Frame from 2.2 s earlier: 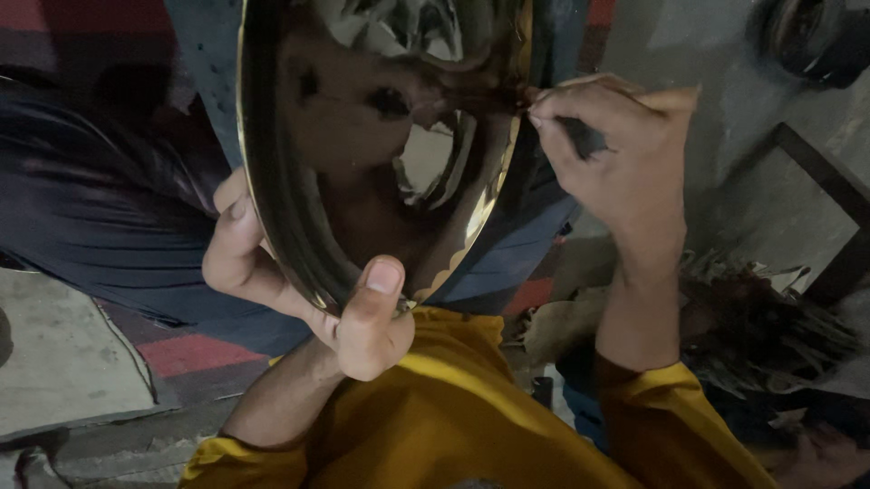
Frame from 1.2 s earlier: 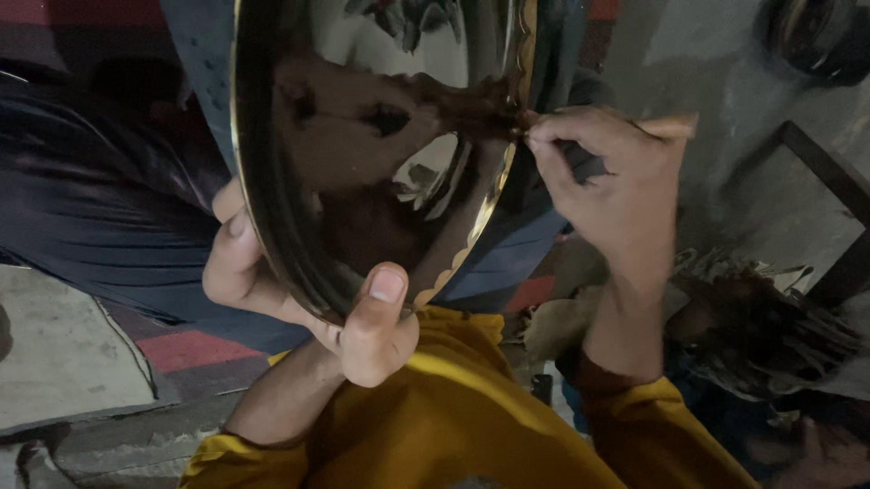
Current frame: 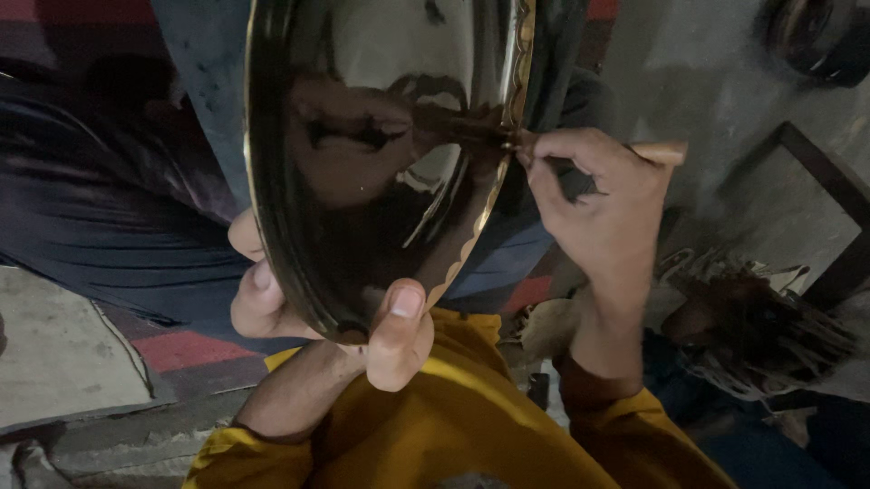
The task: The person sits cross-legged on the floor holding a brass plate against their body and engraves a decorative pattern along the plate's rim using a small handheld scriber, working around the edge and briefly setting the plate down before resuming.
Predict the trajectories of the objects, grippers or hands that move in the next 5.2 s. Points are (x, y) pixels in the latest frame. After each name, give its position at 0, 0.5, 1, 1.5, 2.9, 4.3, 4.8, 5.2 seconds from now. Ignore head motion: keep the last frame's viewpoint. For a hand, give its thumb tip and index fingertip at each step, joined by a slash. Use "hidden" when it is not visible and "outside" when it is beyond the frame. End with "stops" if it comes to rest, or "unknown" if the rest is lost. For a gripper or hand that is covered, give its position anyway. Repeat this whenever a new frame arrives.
shiny brass plate with scalloped rim: (387, 139) (343, 149) (357, 116) (374, 122) (374, 119) (388, 123) (373, 137) (384, 134)
wooden-handled metal scriber: (605, 149) (626, 128) (623, 94) (629, 105) (617, 113) (614, 132) (598, 156) (604, 142)
left hand: (412, 292)/(370, 295) (332, 286)/(244, 202) (349, 252)/(265, 157) (366, 281)/(383, 287) (368, 269)/(362, 265) (396, 270)/(391, 270) (409, 302)/(410, 306) (403, 285)/(415, 289)
right hand: (535, 155)/(541, 148) (553, 131)/(558, 120) (551, 76)/(563, 67) (550, 66)/(563, 64) (544, 103)/(550, 100) (536, 130)/(542, 125) (537, 141)/(542, 135) (537, 149)/(539, 142)

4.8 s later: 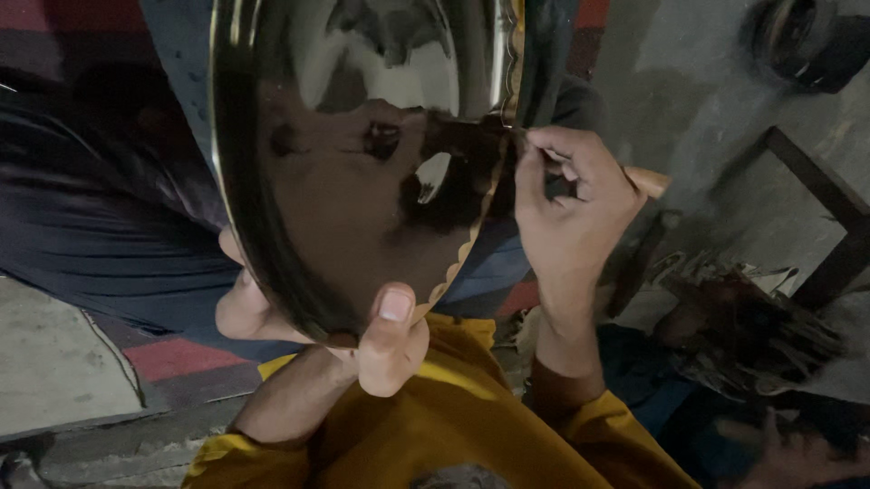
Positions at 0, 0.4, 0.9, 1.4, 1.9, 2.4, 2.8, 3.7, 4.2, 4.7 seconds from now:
shiny brass plate with scalloped rim: (367, 143) (378, 139) (347, 149) (355, 115) (370, 121) (378, 120) stops
wooden-handled metal scriber: (591, 160) (597, 147) (608, 138) (619, 107) (612, 105) (621, 91) (621, 91) (608, 117) (596, 142) (597, 129)
left hand: (404, 307)/(405, 311) (398, 290)/(410, 295) (308, 288)/(291, 213) (342, 248)/(232, 151) (361, 275)/(271, 164) (371, 268)/(290, 171) (373, 263)/(274, 164) (379, 282)/(400, 282) (381, 287)/(410, 292) (379, 299)/(412, 286)
right hand: (531, 146)/(536, 140) (531, 153)/(533, 146) (540, 147)/(543, 132) (552, 88)/(568, 81) (534, 81)/(545, 84) (548, 91)/(548, 88) (550, 96)/(550, 97) (540, 130)/(544, 122) (533, 123)/(538, 122) (529, 136)/(534, 127)

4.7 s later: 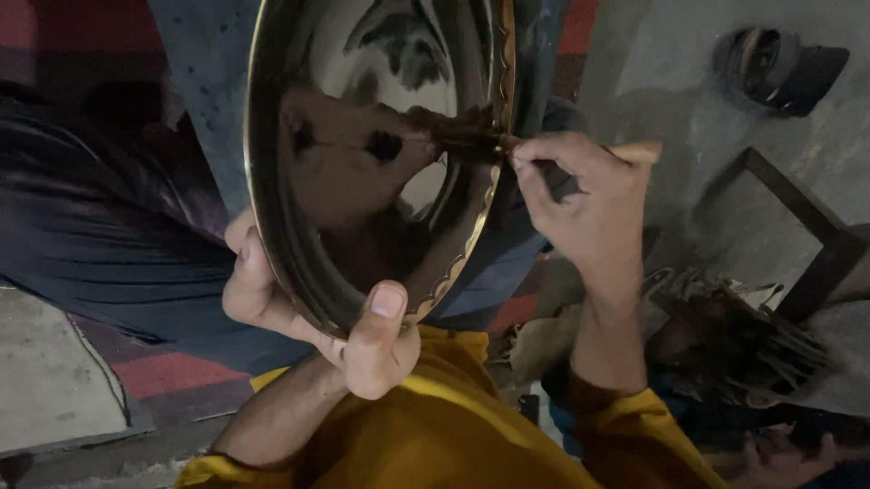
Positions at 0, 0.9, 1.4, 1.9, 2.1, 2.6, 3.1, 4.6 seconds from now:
shiny brass plate with scalloped rim: (379, 143) (390, 150) (369, 154) (356, 146) (372, 153) (386, 163) (391, 158) (379, 173)
wooden-handled metal scriber: (585, 151) (579, 171) (580, 162) (598, 155) (591, 147) (590, 155) (602, 134) (582, 180)
left hand: (373, 314)/(406, 301) (394, 295)/(397, 311) (365, 276)/(320, 251) (351, 317)/(370, 297) (360, 335)/(394, 324) (374, 341)/(411, 331) (380, 335)/(407, 323) (391, 340)/(414, 342)
right hand: (520, 158)/(525, 149) (522, 175)/(527, 165) (522, 178)/(518, 162) (534, 141)/(546, 135) (527, 132)/(537, 122) (532, 141)/(539, 135) (538, 142)/(539, 138) (531, 174)/(532, 166)

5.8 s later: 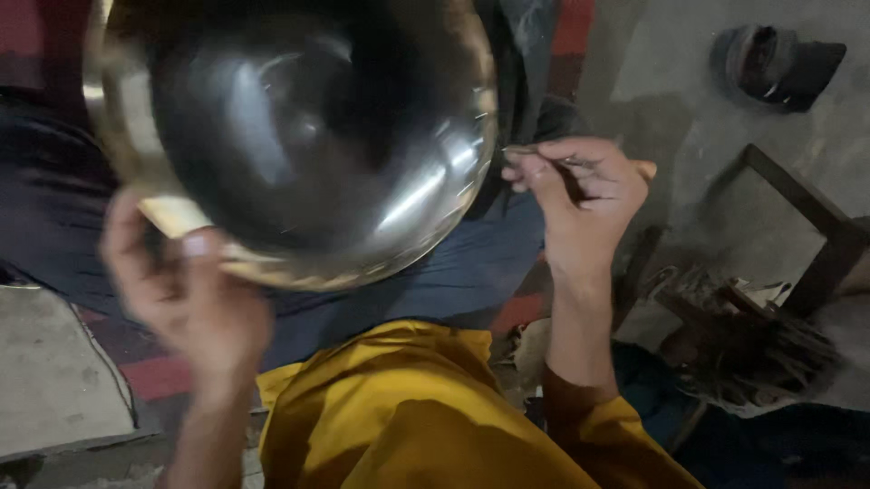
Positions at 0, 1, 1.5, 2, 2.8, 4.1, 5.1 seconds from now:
shiny brass plate with scalloped rim: (290, 109) (19, 241) outside outside stops
shiny brass plate with scalloped rim: hidden hidden hidden hidden hidden (310, 77) (366, 133)
wooden-handled metal scriber: (582, 160) (580, 142) (576, 142) (574, 130) (564, 127) (537, 111) (561, 117)
left hand: (188, 247)/(133, 209) outside/(22, 287) outside/(13, 202) outside (170, 101)/(138, 52) (250, 166)/(190, 48) (336, 277)/(241, 149)
right hand: (537, 158)/(547, 148) (573, 128)/(579, 125) (569, 128)/(573, 123) (568, 112)/(575, 104) (559, 105)/(565, 98) (487, 109)/(496, 100) (499, 96)/(502, 92)

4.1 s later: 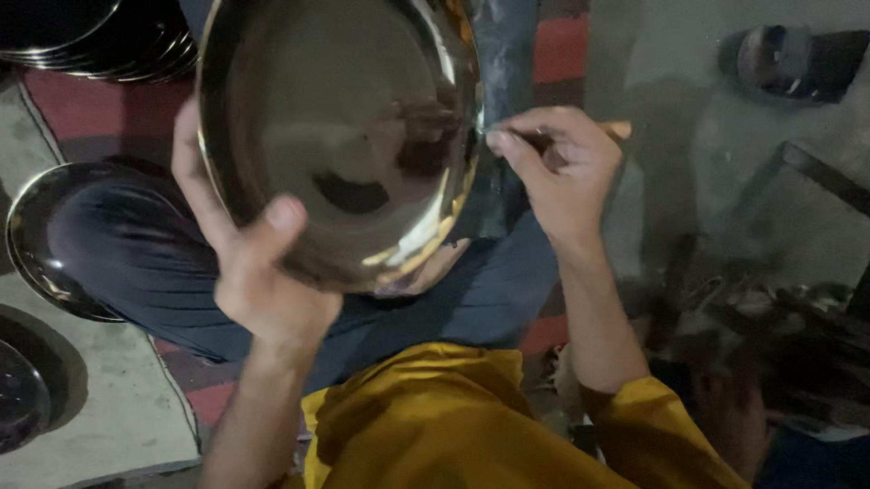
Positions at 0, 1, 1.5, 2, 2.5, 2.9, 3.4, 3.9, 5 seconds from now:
shiny brass plate with scalloped rim: (340, 125) (392, 169) (390, 164) (389, 171) (391, 174) (392, 174) (389, 182) (388, 186) (402, 192)
wooden-handled metal scriber: (560, 132) (584, 134) (583, 118) (587, 152) (594, 148) (597, 139) (592, 171) (592, 167) (597, 188)
left hand: (291, 208)/(239, 113) (371, 305)/(283, 195) (374, 292)/(280, 198) (376, 305)/(274, 206) (383, 304)/(278, 213) (386, 308)/(277, 216) (389, 322)/(282, 234) (393, 323)/(276, 240) (421, 335)/(413, 351)
right hand: (510, 134)/(518, 126) (520, 121)/(522, 117) (520, 131)/(527, 124) (525, 146)/(530, 140) (526, 144)/(532, 145) (529, 158)/(533, 150) (534, 164)/(540, 155) (534, 181)/(540, 173) (531, 198)/(548, 171)

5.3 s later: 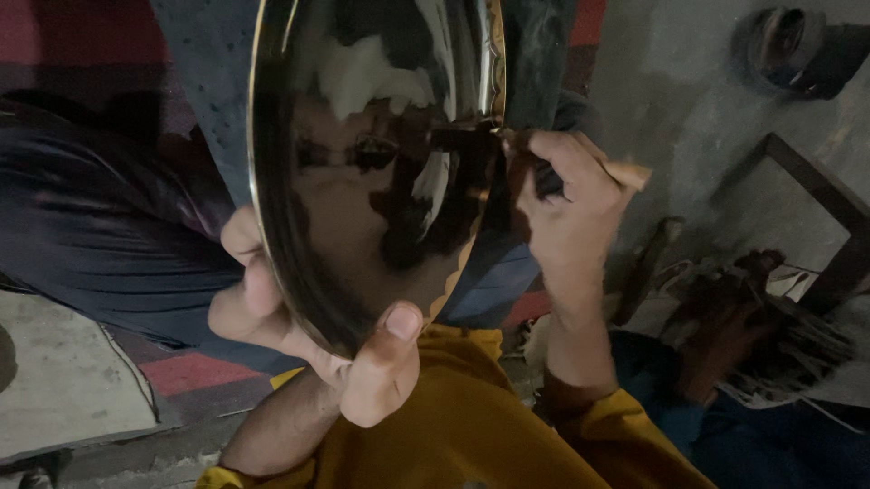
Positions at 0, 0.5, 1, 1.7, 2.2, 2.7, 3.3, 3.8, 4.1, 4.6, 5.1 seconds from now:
shiny brass plate with scalloped rim: (377, 156) (377, 155) (368, 158) (376, 150) (326, 130) (366, 146) (375, 156) (383, 150) stops
wooden-handled metal scriber: (579, 158) (583, 145) (573, 171) (575, 155) (607, 141) (595, 116) (597, 124) (606, 104) (597, 136) (591, 134) (590, 143)
left hand: (384, 317)/(414, 336) (396, 311)/(421, 326) (377, 329)/(410, 332) (343, 249)/(308, 241) (320, 267)/(197, 159) (370, 312)/(405, 304) (384, 315)/(401, 323) (387, 322)/(422, 321) (382, 332)/(421, 325) (383, 339)/(414, 310) (382, 337)/(412, 311)
right hand: (515, 158)/(525, 141) (532, 160)/(529, 149) (516, 179)/(531, 163) (532, 180)/(527, 162) (551, 133)/(558, 123) (528, 97)/(538, 91) (534, 106)/(540, 104) (536, 107)/(535, 102) (531, 122)/(542, 112) (535, 132)/(536, 126) (533, 142)/(531, 130)

